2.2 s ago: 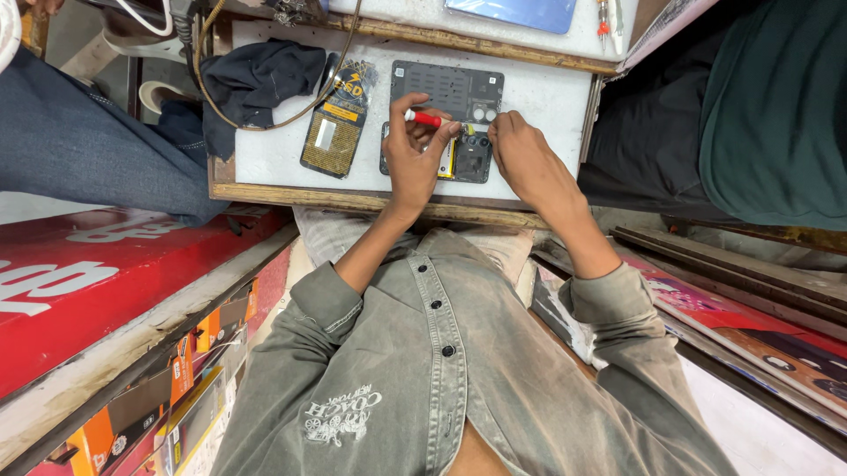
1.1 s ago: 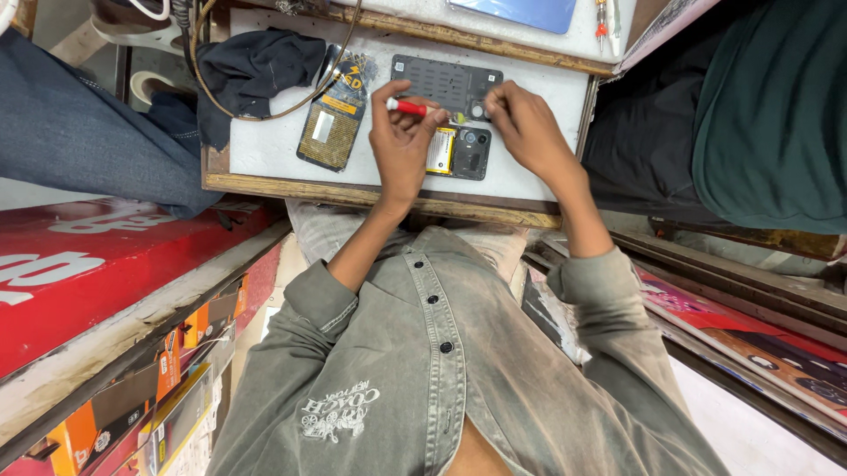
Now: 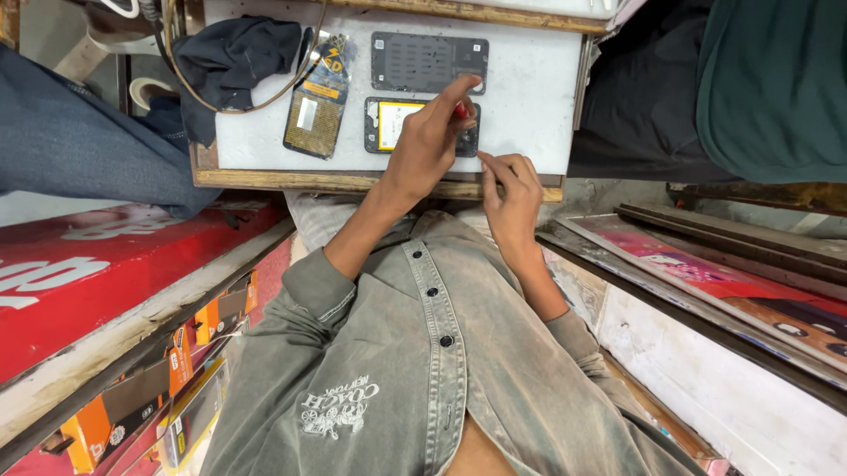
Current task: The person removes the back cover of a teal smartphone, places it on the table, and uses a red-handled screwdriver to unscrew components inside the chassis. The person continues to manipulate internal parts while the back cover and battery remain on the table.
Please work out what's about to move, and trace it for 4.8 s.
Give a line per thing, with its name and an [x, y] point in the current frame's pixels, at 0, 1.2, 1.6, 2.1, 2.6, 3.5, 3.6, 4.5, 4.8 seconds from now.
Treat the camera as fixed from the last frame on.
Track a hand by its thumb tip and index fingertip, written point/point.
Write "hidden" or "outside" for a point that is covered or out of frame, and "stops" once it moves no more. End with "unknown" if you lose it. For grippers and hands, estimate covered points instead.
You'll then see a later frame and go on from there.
red-handled screwdriver: [461, 112] hidden hidden hidden hidden hidden hidden [438, 116] [411, 110]
left hand: [453, 128]/[474, 76] [473, 149]/[494, 103] [474, 149]/[502, 103] [474, 145]/[496, 99] [474, 135]/[491, 89] [474, 140]/[492, 88] [469, 147]/[499, 94] [452, 124]/[442, 77] [426, 119]/[409, 74]
right hand: [487, 168]/[481, 152] [484, 171]/[482, 158] [485, 170]/[486, 162] [486, 166]/[483, 154] [489, 152]/[487, 138] [482, 152]/[483, 141] [483, 154]/[482, 138] [471, 152]/[473, 141] [470, 149]/[474, 140]

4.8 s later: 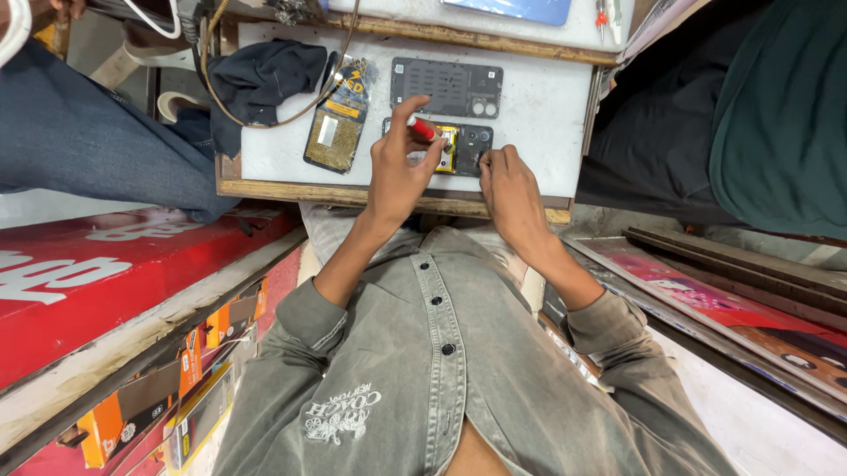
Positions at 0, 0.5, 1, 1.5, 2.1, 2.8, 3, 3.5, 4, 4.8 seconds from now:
red-handled screwdriver: [426, 131] [417, 138] [403, 144] [444, 151] [466, 162] [492, 184] [499, 191] hidden hidden hidden
left hand: [441, 139]/[426, 97] [434, 146]/[414, 107] [419, 152]/[392, 116] [448, 158]/[443, 117] [464, 173]/[480, 131] [486, 179]/[515, 146] [490, 201]/[523, 178] [486, 187]/[511, 159] [478, 184]/[503, 153] [477, 183]/[499, 149]
right hand: [482, 169]/[486, 160] [479, 168]/[485, 163] [457, 78]/[458, 78] [508, 116]/[501, 106] [499, 172]/[488, 165] [503, 179]/[491, 170] [501, 180]/[492, 162] [499, 173]/[492, 174] [502, 177]/[490, 167] [499, 171]/[488, 168]

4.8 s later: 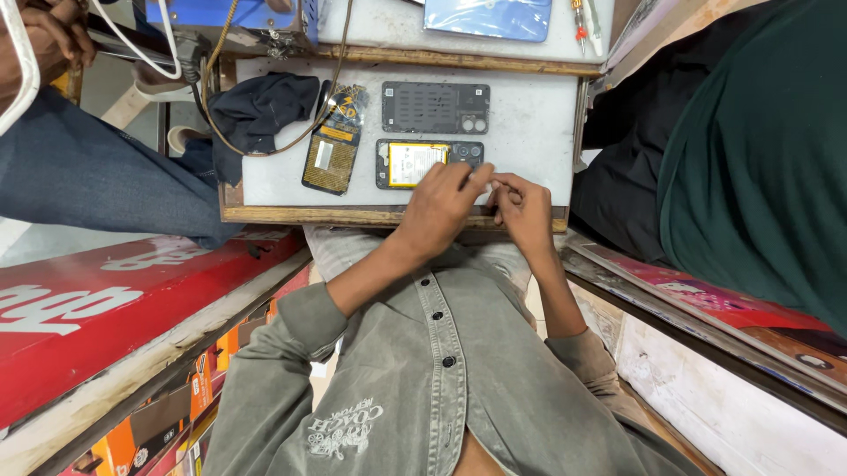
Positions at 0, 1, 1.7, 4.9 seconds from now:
left hand: [473, 197]/[492, 163] [469, 197]/[491, 148] [469, 193]/[491, 150] [457, 213]/[492, 171]

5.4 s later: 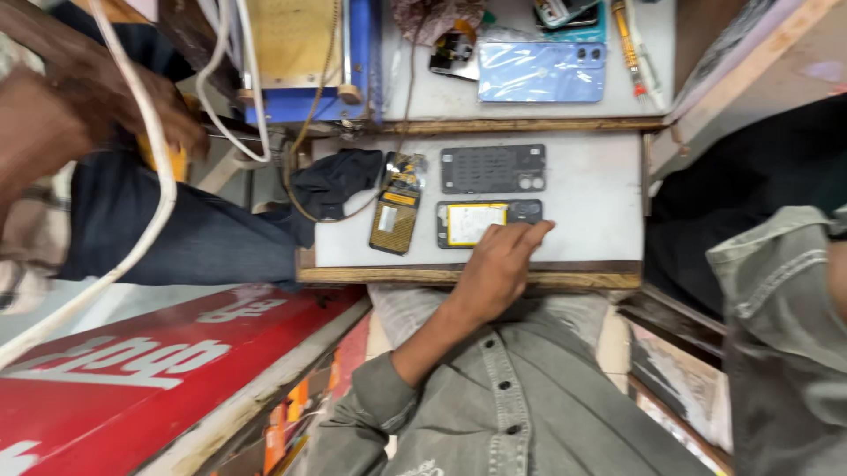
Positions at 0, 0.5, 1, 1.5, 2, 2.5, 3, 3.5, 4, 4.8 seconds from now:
red-handled screwdriver: hidden hidden hidden hidden hidden hidden hidden [505, 233] [451, 218] [535, 243]
left hand: [518, 259]/[548, 221] [515, 260]/[543, 226] [519, 252]/[547, 221] [520, 255]/[550, 222] [518, 253]/[552, 214] [521, 261]/[559, 225] [523, 261]/[553, 219] [523, 238]/[511, 207] [465, 217]/[436, 190] [523, 254]/[548, 207]

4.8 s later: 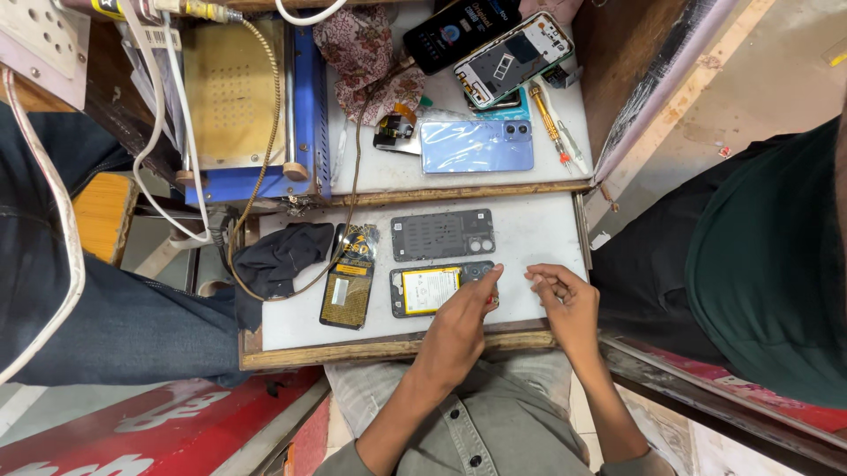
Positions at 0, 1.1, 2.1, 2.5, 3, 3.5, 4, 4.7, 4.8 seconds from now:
red-handled screwdriver: [491, 300] hidden hidden hidden [513, 304] [515, 305] [516, 306] [505, 303] [526, 316]
left hand: [481, 312]/[499, 263] [467, 323]/[508, 261] [496, 323]/[531, 291] [495, 312]/[527, 270] [508, 322]/[538, 291] [509, 312]/[526, 274] [512, 322]/[534, 283] [507, 324]/[532, 290] [513, 329]/[544, 296]
right hand: [538, 278]/[532, 270] [537, 277]/[531, 270] [539, 274]/[533, 267] [537, 281]/[529, 268] [511, 282]/[515, 269] [501, 277]/[506, 272] [497, 282]/[506, 275] stops

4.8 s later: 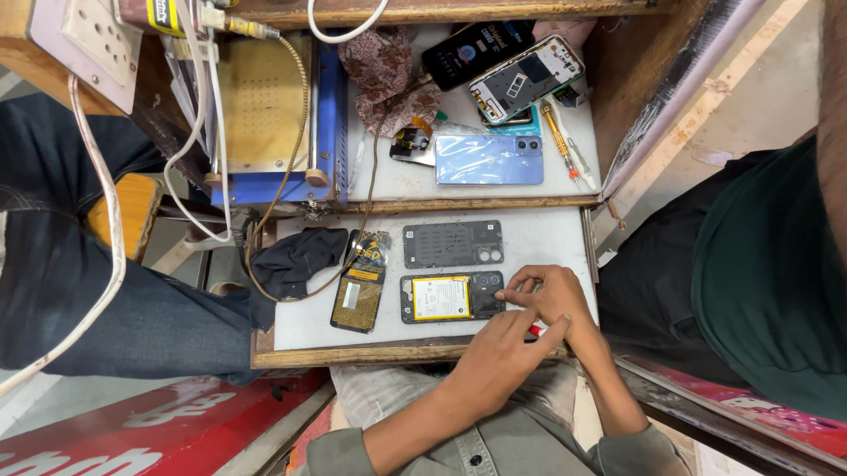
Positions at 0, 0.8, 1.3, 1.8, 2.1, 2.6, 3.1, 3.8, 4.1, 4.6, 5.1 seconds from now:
red-handled screwdriver: [533, 329] [482, 301] [454, 286] [432, 293] [385, 305] [383, 307] [380, 292] [395, 278] [404, 279] [400, 273] hidden
left hand: [520, 343]/[552, 310] [508, 322]/[528, 288] [471, 293]/[454, 261] [443, 290]/[420, 265] [397, 300]/[368, 278] [396, 301]/[360, 278] [390, 292]/[365, 265] [397, 286]/[397, 248] [408, 281]/[404, 251] [410, 281]/[399, 249] [401, 282]/[404, 240]
right hand: [501, 296]/[513, 289] [522, 290]/[510, 283] [512, 309]/[510, 299] [507, 311]/[502, 304] [535, 264]/[536, 257] [471, 248]/[465, 236] [502, 283]/[505, 271] [487, 317]/[498, 276] stops

